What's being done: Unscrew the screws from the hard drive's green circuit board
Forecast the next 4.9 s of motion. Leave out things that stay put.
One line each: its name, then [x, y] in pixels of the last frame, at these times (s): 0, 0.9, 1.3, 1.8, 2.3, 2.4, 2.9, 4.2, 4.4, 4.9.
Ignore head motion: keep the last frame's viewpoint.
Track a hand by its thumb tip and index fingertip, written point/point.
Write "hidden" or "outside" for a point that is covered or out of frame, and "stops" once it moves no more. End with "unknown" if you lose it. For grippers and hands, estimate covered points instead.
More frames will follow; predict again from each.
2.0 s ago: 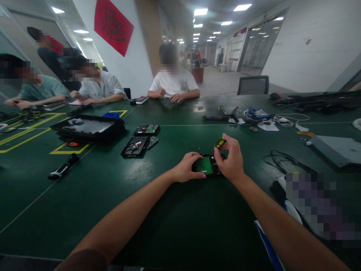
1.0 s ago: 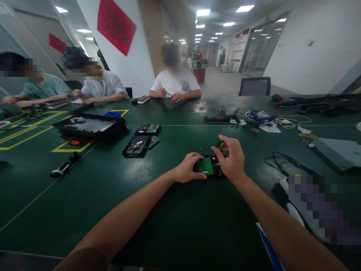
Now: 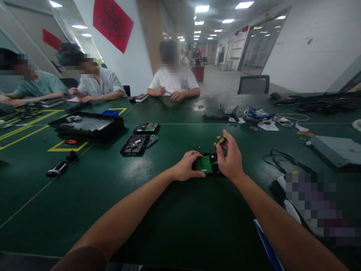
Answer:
yellow and black screwdriver: [220, 142] [219, 144] [217, 144] [217, 145] [222, 144] [229, 141] [248, 142] [241, 145] [237, 147] [234, 153]
left hand: [205, 177]/[205, 156] [205, 177]/[205, 156] [205, 177]/[205, 156] [205, 177]/[205, 155] [205, 177]/[205, 155] [205, 176]/[204, 155] [200, 162]/[199, 144] [193, 144]/[194, 143] [194, 144]/[196, 143] [196, 145]/[196, 145]
right hand: [217, 146]/[223, 130] [219, 147]/[220, 133] [215, 149]/[218, 133] [215, 149]/[220, 132] [219, 147]/[229, 131] [224, 145]/[236, 129] [244, 142]/[253, 128] [238, 145]/[238, 135] [234, 147]/[233, 138] [227, 150]/[228, 145]

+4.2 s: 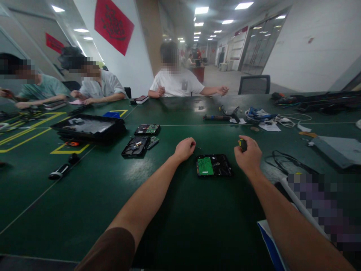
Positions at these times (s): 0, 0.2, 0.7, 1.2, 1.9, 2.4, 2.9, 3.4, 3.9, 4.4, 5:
yellow and black screwdriver: [243, 147] [239, 149] [236, 155] [235, 154] [233, 156] [231, 158] [230, 157] [238, 158] [242, 144] [238, 146] [236, 145]
hard drive with green circuit board: [214, 166] [214, 166] [214, 166] [214, 166] [214, 168] [212, 171] [212, 172] [211, 171] [212, 172] [211, 173] [216, 172]
left hand: [194, 146]/[195, 145] [195, 146]/[197, 145] [197, 147]/[197, 147] [198, 144]/[199, 145] [211, 182]/[203, 155] [211, 184]/[204, 162] [211, 184]/[204, 162] [209, 180]/[205, 160] [210, 180]/[205, 161] [205, 188]/[206, 161] [211, 188]/[209, 162]
right hand: [239, 147]/[239, 136] [235, 149]/[234, 140] [229, 152]/[229, 147] [227, 153]/[228, 149] [225, 157]/[222, 154] [223, 160]/[221, 159] [223, 160]/[221, 157] [237, 146]/[232, 143] [236, 141]/[238, 132] [231, 144]/[240, 129] [232, 146]/[240, 129]

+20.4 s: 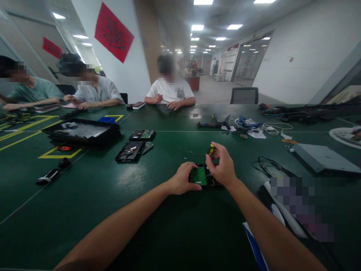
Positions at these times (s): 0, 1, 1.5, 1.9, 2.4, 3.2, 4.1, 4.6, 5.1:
right hand: [208, 155]/[212, 142] [207, 156]/[208, 143] [205, 157]/[208, 144] [205, 157]/[207, 142] [204, 157]/[204, 142] [205, 155]/[205, 141] [204, 155]/[208, 141] stops

